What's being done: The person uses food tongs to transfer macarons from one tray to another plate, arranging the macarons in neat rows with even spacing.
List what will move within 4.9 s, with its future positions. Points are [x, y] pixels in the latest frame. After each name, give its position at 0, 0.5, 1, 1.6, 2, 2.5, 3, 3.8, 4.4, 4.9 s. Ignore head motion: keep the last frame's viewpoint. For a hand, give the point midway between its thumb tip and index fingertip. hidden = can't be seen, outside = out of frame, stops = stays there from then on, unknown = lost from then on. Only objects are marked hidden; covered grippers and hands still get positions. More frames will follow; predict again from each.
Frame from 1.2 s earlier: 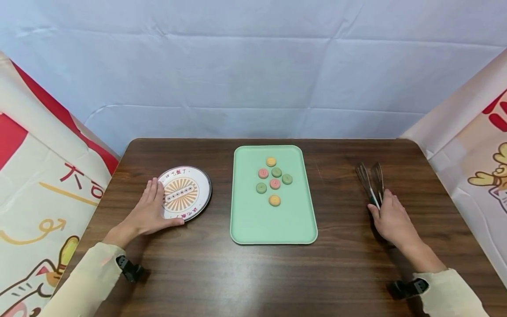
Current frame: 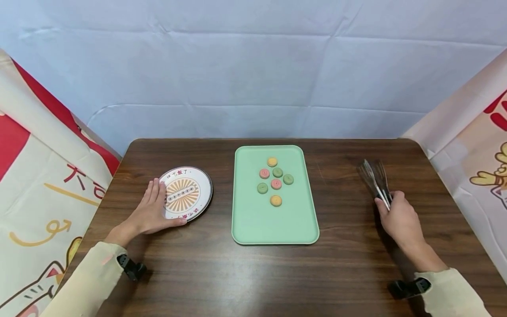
metal food tongs: [384, 194] [386, 186] [381, 184] [367, 179] [356, 179] [349, 178] [341, 181] [332, 185] [325, 185] [321, 186]
right hand: [391, 198] [391, 189] [387, 186] [375, 182] [363, 181] [357, 181] [349, 185] [340, 189] [335, 190] [333, 191]

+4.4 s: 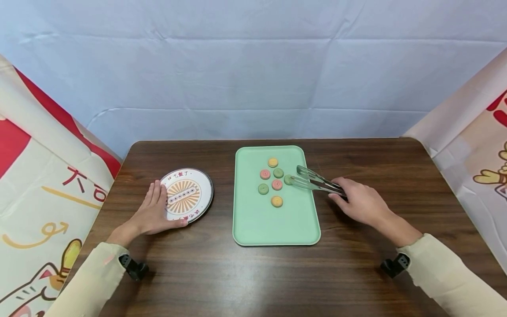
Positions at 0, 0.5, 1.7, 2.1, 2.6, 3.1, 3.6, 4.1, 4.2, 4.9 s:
metal food tongs: [325, 185] [322, 185] [316, 185] stops
right hand: [336, 190] [334, 191] [326, 190] stops

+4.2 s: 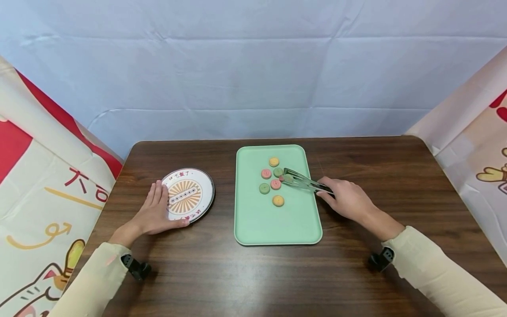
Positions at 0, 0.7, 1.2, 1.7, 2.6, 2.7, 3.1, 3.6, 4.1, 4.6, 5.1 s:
metal food tongs: [314, 184] [314, 184] [314, 184] [312, 181] [301, 173] [300, 173] [293, 172] [279, 169] [267, 168] [252, 169] [239, 172]
green macaron: [288, 178] [288, 178] [288, 178] [286, 175] [274, 166] [273, 166] [267, 165] [253, 163] [241, 163] [226, 165] [214, 168]
right hand: [323, 190] [324, 190] [324, 189] [321, 187] [312, 179] [311, 179] [304, 176] [291, 174] [279, 173] [264, 173] [251, 174]

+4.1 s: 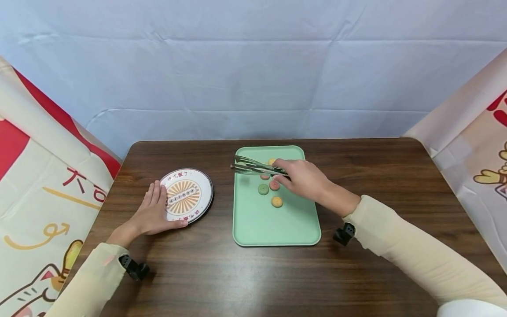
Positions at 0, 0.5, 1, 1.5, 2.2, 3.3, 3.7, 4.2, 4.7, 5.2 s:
metal food tongs: [266, 169] [251, 170] [238, 172] [228, 175] [214, 174] [201, 179] [197, 181] [195, 181] [196, 181] [199, 181]
green macaron: [240, 164] [225, 166] [213, 169] [203, 172] [192, 172] [182, 178] [178, 179] stops
right hand: [278, 174] [263, 174] [250, 175] [241, 178] [227, 177] [211, 180] [206, 181] [204, 181] [206, 182] [209, 182]

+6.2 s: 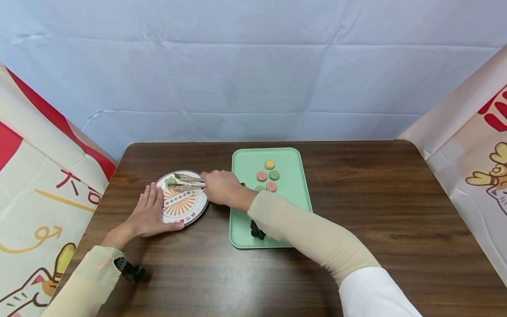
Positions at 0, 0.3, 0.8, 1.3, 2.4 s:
metal food tongs: [199, 182] [201, 183] [204, 183] [207, 180] [222, 176]
right hand: [209, 184] [211, 185] [215, 187] [219, 184] [233, 179]

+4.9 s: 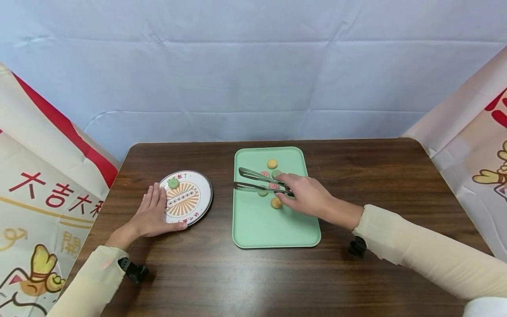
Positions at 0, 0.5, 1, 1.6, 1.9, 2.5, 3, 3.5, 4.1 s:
metal food tongs: [271, 184] [280, 188] [287, 192] [297, 192] [302, 193] [311, 197] [313, 202] stops
right hand: [281, 187] [290, 190] [297, 194] [308, 195] [313, 196] [323, 200] [325, 204] stops

